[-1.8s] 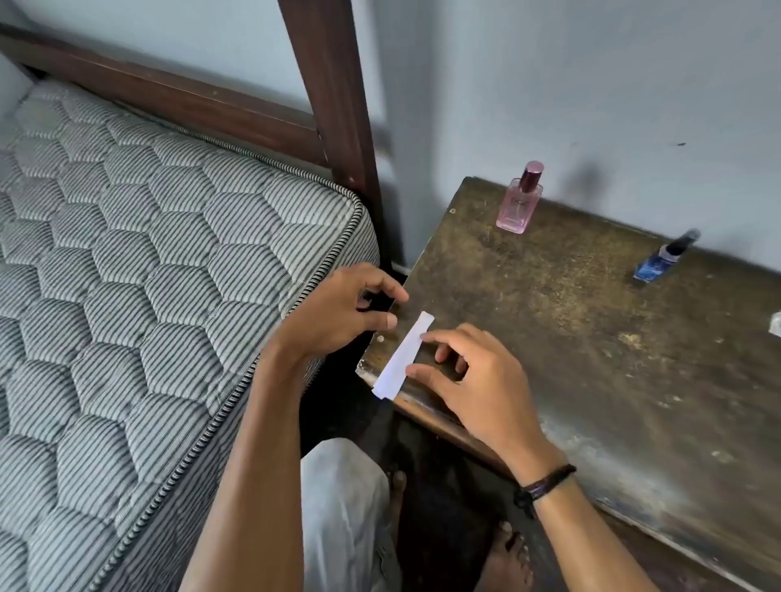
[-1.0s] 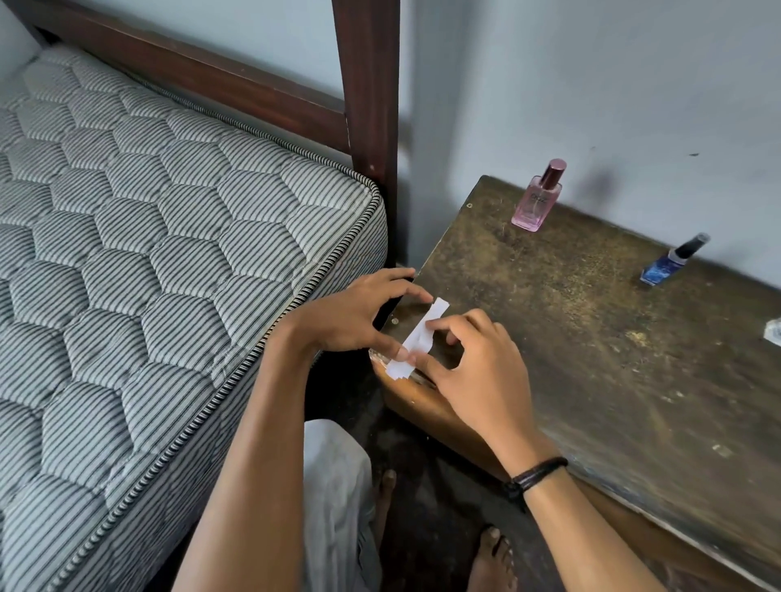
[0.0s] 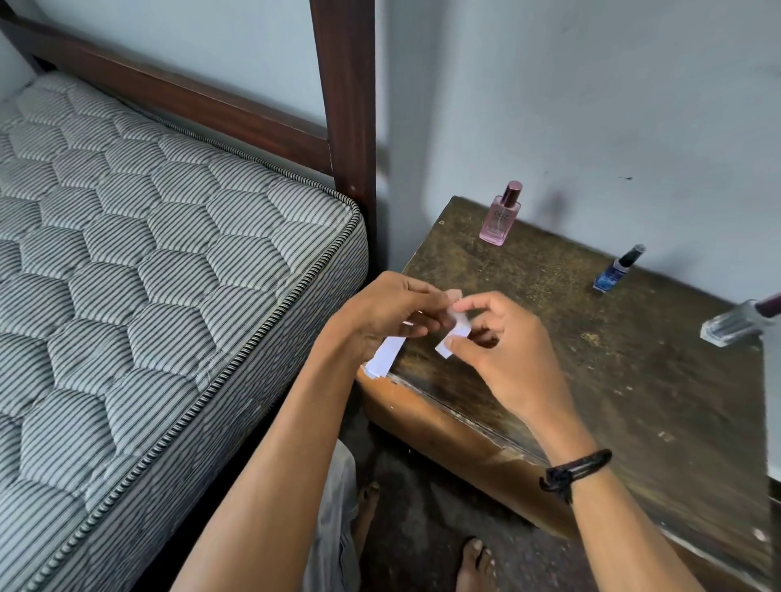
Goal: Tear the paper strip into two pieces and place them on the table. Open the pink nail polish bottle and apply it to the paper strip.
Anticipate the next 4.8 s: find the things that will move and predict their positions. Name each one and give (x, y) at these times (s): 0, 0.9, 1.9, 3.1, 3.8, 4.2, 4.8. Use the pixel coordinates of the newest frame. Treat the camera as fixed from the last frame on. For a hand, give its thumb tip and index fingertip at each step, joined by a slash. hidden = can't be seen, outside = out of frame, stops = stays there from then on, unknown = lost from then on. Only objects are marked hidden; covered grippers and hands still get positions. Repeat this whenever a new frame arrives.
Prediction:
white paper strip: (456, 331) (463, 320) (467, 339) (467, 350) (476, 361) stops
left hand: (456, 297)/(453, 312) (461, 314)/(458, 274) (467, 308)/(467, 293) (461, 308)/(460, 304) (468, 275)/(456, 254) (534, 231)/(485, 221) (523, 218)/(510, 229)
right hand: (444, 341)/(452, 311) (457, 351)/(490, 322) (462, 370)/(482, 348) (458, 369)/(471, 371) (486, 359)/(494, 361) (479, 372)/(490, 373) (489, 361)/(496, 359)

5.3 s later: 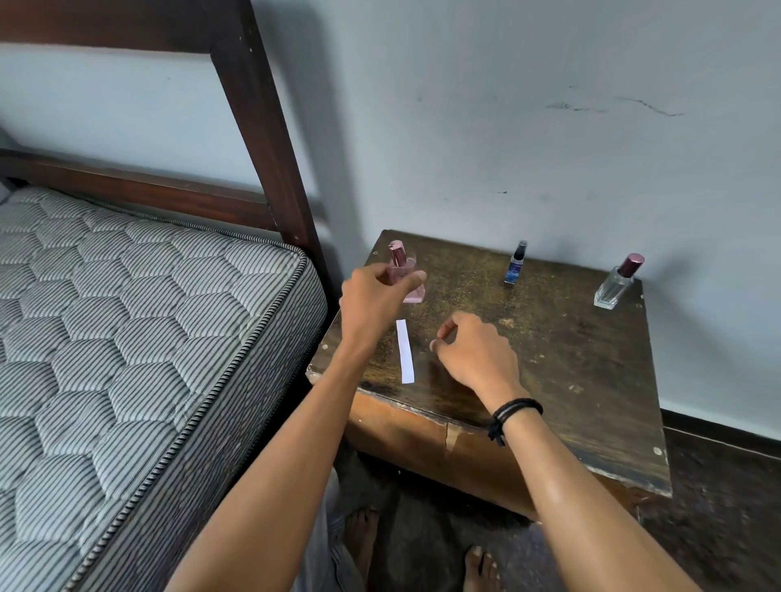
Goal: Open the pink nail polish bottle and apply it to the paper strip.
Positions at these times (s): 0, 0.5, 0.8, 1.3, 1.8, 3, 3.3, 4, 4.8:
pink glass bottle: (408, 281) (402, 322) (414, 333) (422, 328) (419, 329) (454, 320) (463, 315) (445, 322) (443, 326)
metallic pink bottle cap: (398, 254) (391, 292) (404, 300) (411, 291) (401, 292) (411, 315) (435, 335) stops
left hand: (423, 272)/(409, 282) (419, 314)/(402, 322) (431, 321)/(413, 324) (424, 303)/(421, 322) (408, 297)/(414, 301) (421, 325)/(414, 310) (440, 349)/(435, 330) (417, 302)/(427, 293) (416, 306)/(427, 294)
right hand: (437, 338)/(440, 336) (431, 327)/(428, 321) (426, 344)/(424, 330) (412, 333)/(422, 324) (417, 326)/(416, 314) (446, 309)/(443, 313) (448, 308)/(460, 307) (428, 320)/(440, 315) (433, 319)/(437, 318)

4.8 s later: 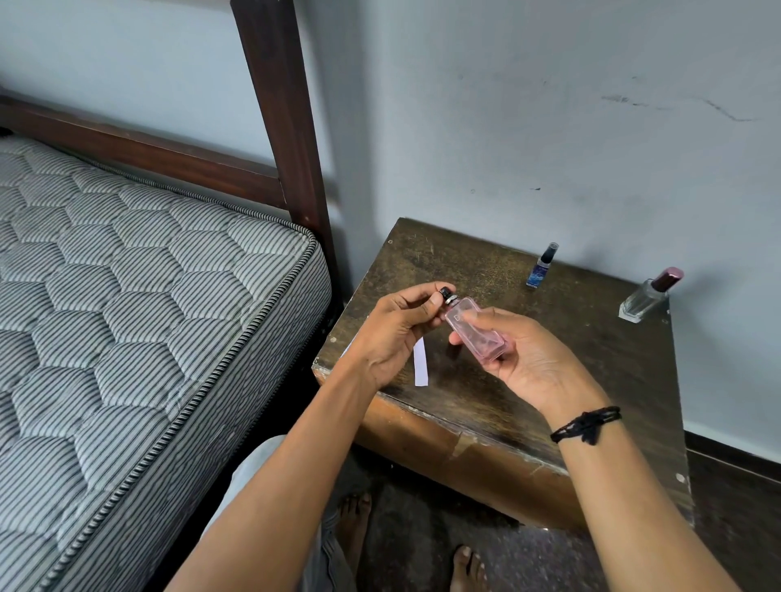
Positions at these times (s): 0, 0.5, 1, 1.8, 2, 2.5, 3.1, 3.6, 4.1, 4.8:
pink glass bottle: (476, 330) (483, 320) (500, 304) (472, 334) (460, 350) (455, 349) (440, 360) (436, 361) (455, 365) (438, 361)
metallic pink bottle cap: (458, 337) (458, 337) (475, 341) hidden hidden hidden (486, 345) stops
left hand: (442, 303)/(455, 292) (447, 326)/(447, 309) (470, 350)/(474, 335) (415, 353)/(419, 315) (421, 367)/(424, 323) (413, 370)/(422, 321) stops
right hand: (465, 321)/(466, 319) (472, 313)/(475, 305) (513, 294)/(488, 285) (442, 333)/(459, 284) (429, 352)/(437, 300) (434, 332)/(424, 306) (418, 358)/(414, 328) (419, 360)/(418, 331) (433, 336)/(424, 327) (418, 362)/(415, 336)

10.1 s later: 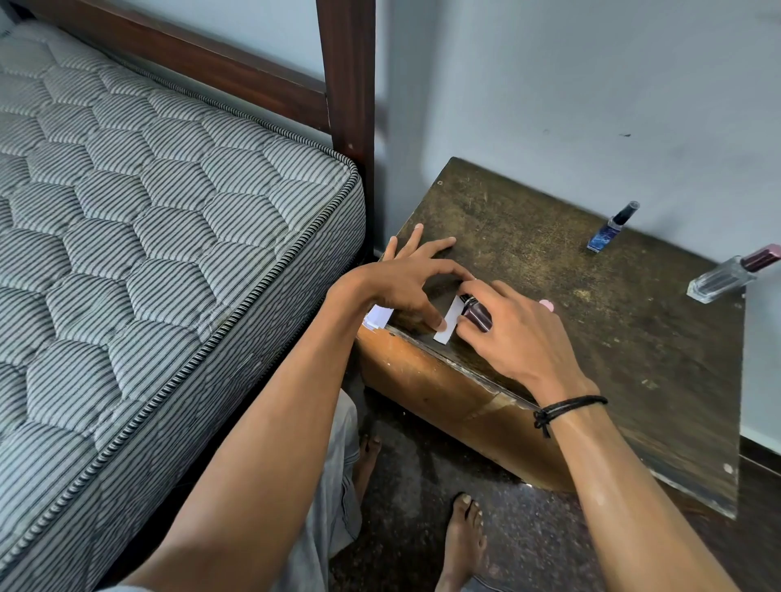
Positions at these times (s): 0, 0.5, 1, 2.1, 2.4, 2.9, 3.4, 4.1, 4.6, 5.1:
white paper strip: (454, 312) (453, 313) (455, 308) (457, 285) (458, 283) stops
pink glass bottle: (478, 315) (481, 313) (524, 292) (513, 291) stops
metallic pink bottle cap: (545, 305) (545, 305) (545, 305) (545, 305) (545, 305) (545, 305) (540, 297) (546, 260) (539, 261) (534, 262)
left hand: (443, 327)/(472, 279) (442, 328)/(469, 279) (446, 331)/(470, 273) (454, 311)/(461, 255) (455, 307)/(461, 252) (498, 295)/(502, 256) (508, 302)/(508, 268) (523, 305)/(508, 272) (515, 303)/(507, 273) (504, 299)/(507, 272)
right hand: (458, 313)/(462, 289) (461, 315)/(459, 284) (521, 276)/(524, 236) (513, 298)/(515, 258) (513, 296)/(511, 255) (516, 306)/(520, 241) (531, 307)/(530, 289) (536, 269)/(546, 242) (531, 271)/(542, 248) (527, 276)/(535, 255)

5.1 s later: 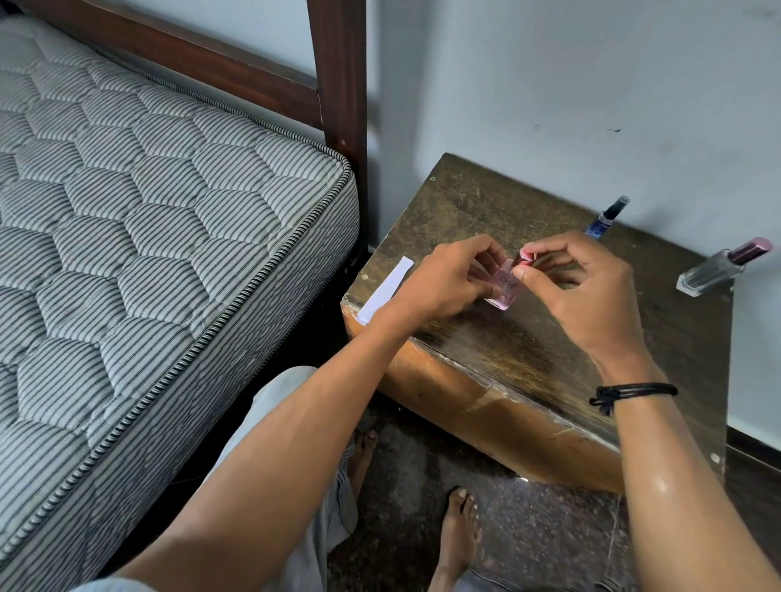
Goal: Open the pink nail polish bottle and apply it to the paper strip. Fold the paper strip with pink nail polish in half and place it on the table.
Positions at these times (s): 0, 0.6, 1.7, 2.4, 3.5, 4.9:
white paper strip: (453, 276) (453, 276) (453, 276) (454, 266) (453, 238) (451, 208)
metallic pink bottle cap: (524, 258) (539, 247) (532, 254) stops
left hand: (496, 296)/(499, 268) (498, 275)/(508, 249) (453, 259)/(443, 244) (462, 267)/(447, 257) (460, 220)/(457, 221) (440, 204)/(439, 206)
right hand: (518, 272)/(526, 251) (521, 265)/(543, 232) (519, 274)/(533, 233) (513, 280)/(534, 229) (534, 257)/(567, 217) (468, 175)/(471, 174)

